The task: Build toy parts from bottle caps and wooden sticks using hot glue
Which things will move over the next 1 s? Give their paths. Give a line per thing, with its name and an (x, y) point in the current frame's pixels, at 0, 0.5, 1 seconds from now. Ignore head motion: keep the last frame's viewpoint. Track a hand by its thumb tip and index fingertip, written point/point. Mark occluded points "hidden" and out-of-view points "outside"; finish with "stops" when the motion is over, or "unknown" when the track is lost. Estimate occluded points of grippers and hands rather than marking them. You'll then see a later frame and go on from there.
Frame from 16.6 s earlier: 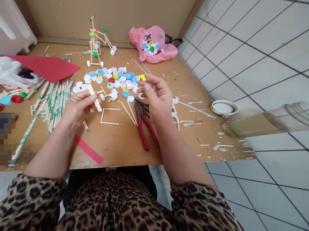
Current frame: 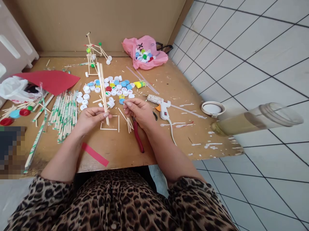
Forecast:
pair of wooden chopsticks: (103, 94) (97, 95) (108, 102)
left hand: (112, 114)/(110, 113) (99, 110)/(99, 110) (113, 124)/(110, 122)

